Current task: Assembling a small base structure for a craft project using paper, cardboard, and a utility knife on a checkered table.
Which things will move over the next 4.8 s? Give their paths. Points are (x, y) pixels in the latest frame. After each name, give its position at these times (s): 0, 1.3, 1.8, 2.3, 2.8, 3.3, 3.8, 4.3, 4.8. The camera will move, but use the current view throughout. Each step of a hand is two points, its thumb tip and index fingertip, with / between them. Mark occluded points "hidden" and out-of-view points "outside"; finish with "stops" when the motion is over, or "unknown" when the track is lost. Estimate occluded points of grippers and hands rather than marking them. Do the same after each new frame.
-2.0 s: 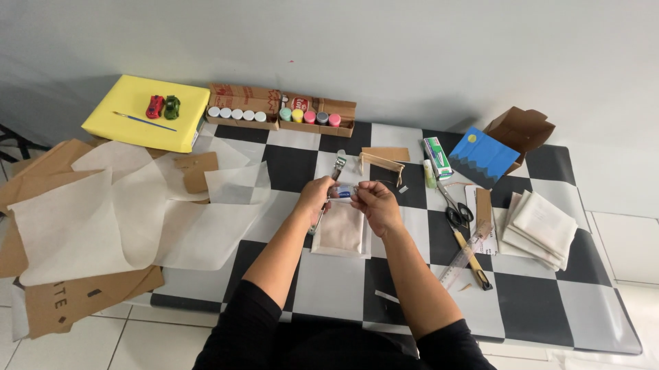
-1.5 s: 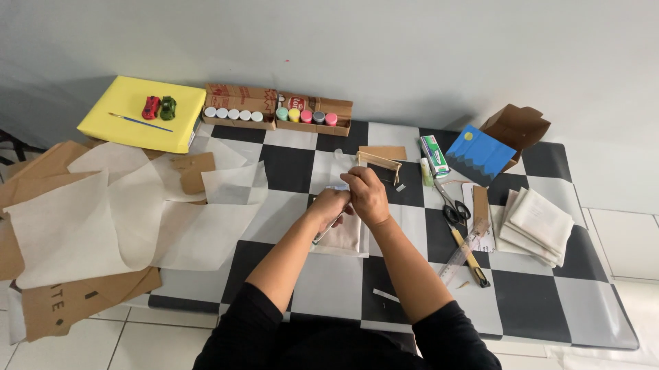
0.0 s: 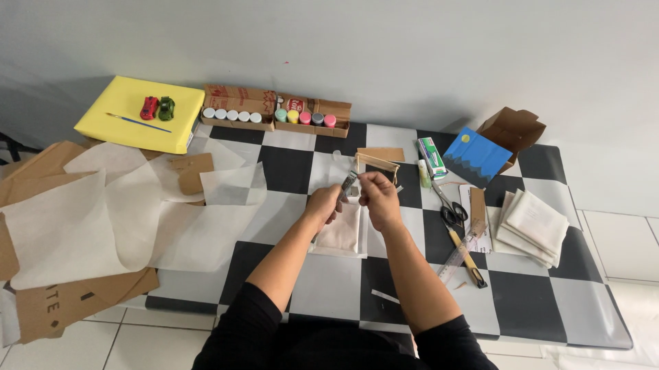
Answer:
metal stapler with green ends: (345, 191) (332, 208) (332, 218) (327, 225) (331, 220) (326, 225) (326, 224) (334, 218) (333, 208)
left hand: (343, 192)/(346, 202) (342, 195)/(345, 192) (351, 204)/(351, 204) (349, 210)/(350, 209) (344, 212)/(348, 209) (342, 214)/(347, 211) (341, 216)/(347, 213) (341, 213)/(351, 209) (341, 207)/(336, 210)
right hand: (363, 180)/(360, 178) (368, 202)/(362, 195) (350, 203)/(348, 194) (347, 209)/(344, 205) (353, 196)/(351, 191) (346, 210)/(344, 205) (342, 213)/(340, 208) (349, 207)/(343, 193) (356, 207)/(348, 196)

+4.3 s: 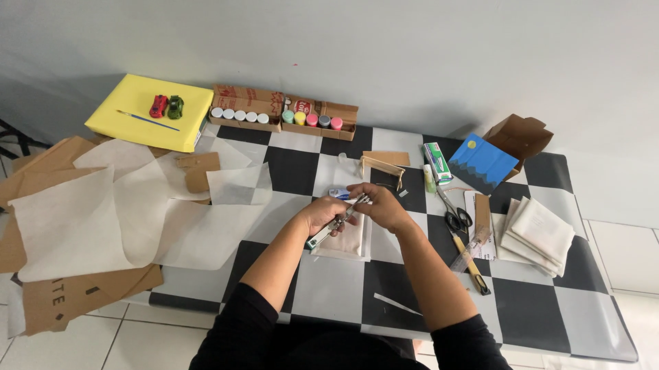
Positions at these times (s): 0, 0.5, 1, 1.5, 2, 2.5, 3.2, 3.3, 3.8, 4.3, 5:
metal stapler with green ends: (338, 221) (337, 211) (348, 205) (349, 170) (345, 177) (352, 183) (364, 190) (367, 195) (348, 210) (385, 190) (376, 189)
left hand: (345, 216)/(355, 213) (345, 210)/(339, 213) (339, 190)/(324, 199) (360, 186)/(357, 172) (350, 184)/(353, 175) (354, 190)/(360, 184) (369, 204)/(372, 196) (371, 209)/(376, 203) (340, 173)/(359, 191) (359, 170)/(368, 181) (393, 207)/(380, 178)
right hand: (353, 210)/(348, 196) (360, 210)/(352, 199) (354, 210)/(356, 200) (353, 195)/(359, 189) (351, 200)/(354, 191) (356, 198)/(357, 192) (371, 184)/(380, 166) (376, 181)/(377, 168) (354, 212)/(344, 187) (373, 203)/(390, 192) (376, 211)/(384, 187)

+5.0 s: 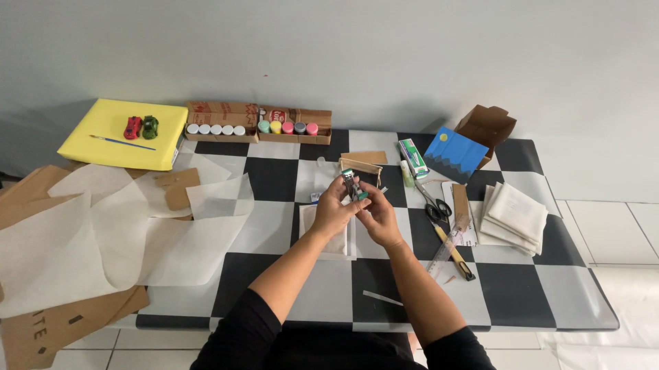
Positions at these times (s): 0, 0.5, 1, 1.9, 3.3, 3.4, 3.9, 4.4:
metal stapler with green ends: (353, 187) (364, 193) (364, 193) (355, 179) (351, 200) (353, 202) (346, 198) (349, 198)
left hand: (370, 203)/(356, 176) (373, 212)/(367, 188) (360, 194)/(359, 181) (324, 172)/(324, 167) (366, 223)/(353, 181) (367, 223)/(356, 180) (362, 210)/(347, 187) (359, 202)/(352, 191)
right hand: (355, 209)/(361, 185) (356, 213)/(360, 201) (362, 197)/(367, 197) (385, 192)/(391, 173) (347, 219)/(351, 196) (345, 221)/(347, 200) (346, 219)/(345, 208) (349, 205)/(351, 204)

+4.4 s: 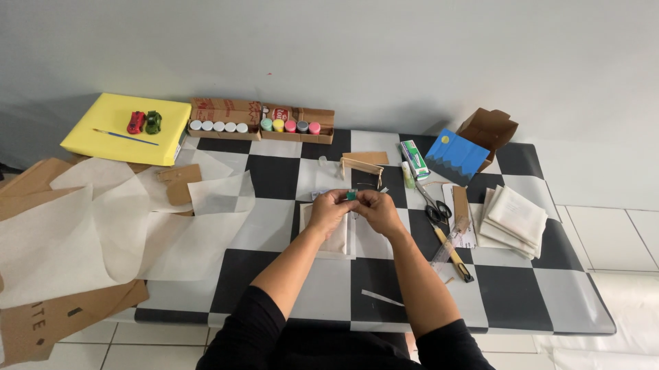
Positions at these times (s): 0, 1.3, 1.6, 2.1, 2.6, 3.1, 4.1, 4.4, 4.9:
metal stapler with green ends: (351, 197) (360, 192) (362, 195) (369, 195) (366, 196) (362, 194) (375, 185) (423, 181) (370, 225)
left hand: (361, 202)/(354, 191) (372, 212)/(361, 179) (369, 210)/(363, 184) (372, 203)/(363, 177) (362, 186)/(358, 174) (357, 183)/(356, 175) (343, 177)/(338, 161) (330, 205)/(335, 199) (294, 221)/(297, 213)
right hand: (350, 205)/(352, 204) (359, 210)/(367, 181) (350, 212)/(353, 193) (365, 207)/(368, 181) (363, 203)/(359, 195) (356, 206)/(363, 195) (392, 190)/(397, 183) (407, 179)/(408, 175) (352, 232)/(353, 217)

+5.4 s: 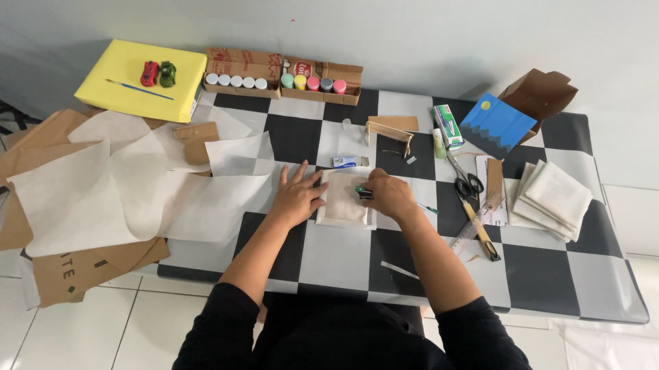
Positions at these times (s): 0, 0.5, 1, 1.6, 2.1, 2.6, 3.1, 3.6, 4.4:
metal stapler with green ends: (385, 197) (352, 184) (379, 191) (378, 213) (367, 203) (387, 179) (387, 180) (394, 183) (384, 179)
cardboard square wrapped in white paper: (344, 200) (337, 203) (342, 216) (336, 211) stops
left hand: (323, 202)/(327, 187) (324, 205)/(322, 180) (330, 193)/(347, 184) (347, 207)/(347, 207) (347, 204)/(358, 187) (350, 208)/(355, 197) stops
right hand: (368, 206)/(365, 189) (351, 194)/(349, 182) (380, 198)/(378, 190) (367, 214)/(350, 200) (371, 214)/(359, 207) (357, 184)/(357, 180) (357, 188)/(357, 188) (369, 191)/(363, 178) (368, 178)/(366, 170)

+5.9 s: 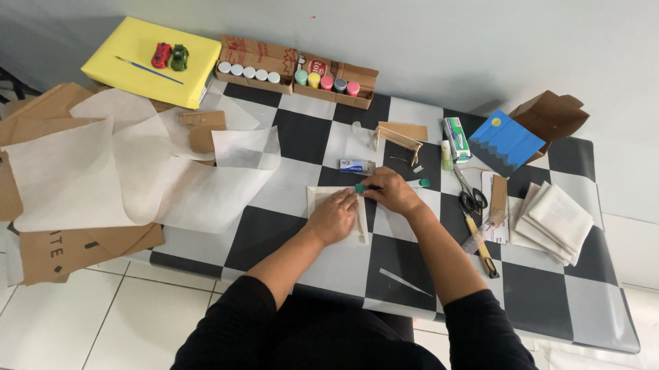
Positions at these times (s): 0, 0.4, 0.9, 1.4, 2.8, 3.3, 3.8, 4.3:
metal stapler with green ends: (392, 186) (397, 185) (400, 185) (408, 184) (442, 183) (473, 210) stops
cardboard square wrapped in white paper: (338, 216) (338, 216) (338, 216) (338, 216) (338, 216) (351, 233) (387, 194) (374, 197)
left hand: (355, 214)/(357, 202) (355, 214)/(357, 204) (355, 213)/(357, 204) (355, 211)/(355, 205) (351, 212)/(370, 187) (353, 208)/(348, 190) (372, 191)/(372, 183) (350, 179)/(345, 176)
right hand: (360, 195)/(361, 184) (360, 196)/(362, 185) (361, 192)/(362, 182) (361, 194)/(362, 183) (386, 187)/(385, 177) (370, 225)/(373, 216) (395, 197)/(394, 191) (397, 193)/(396, 183)

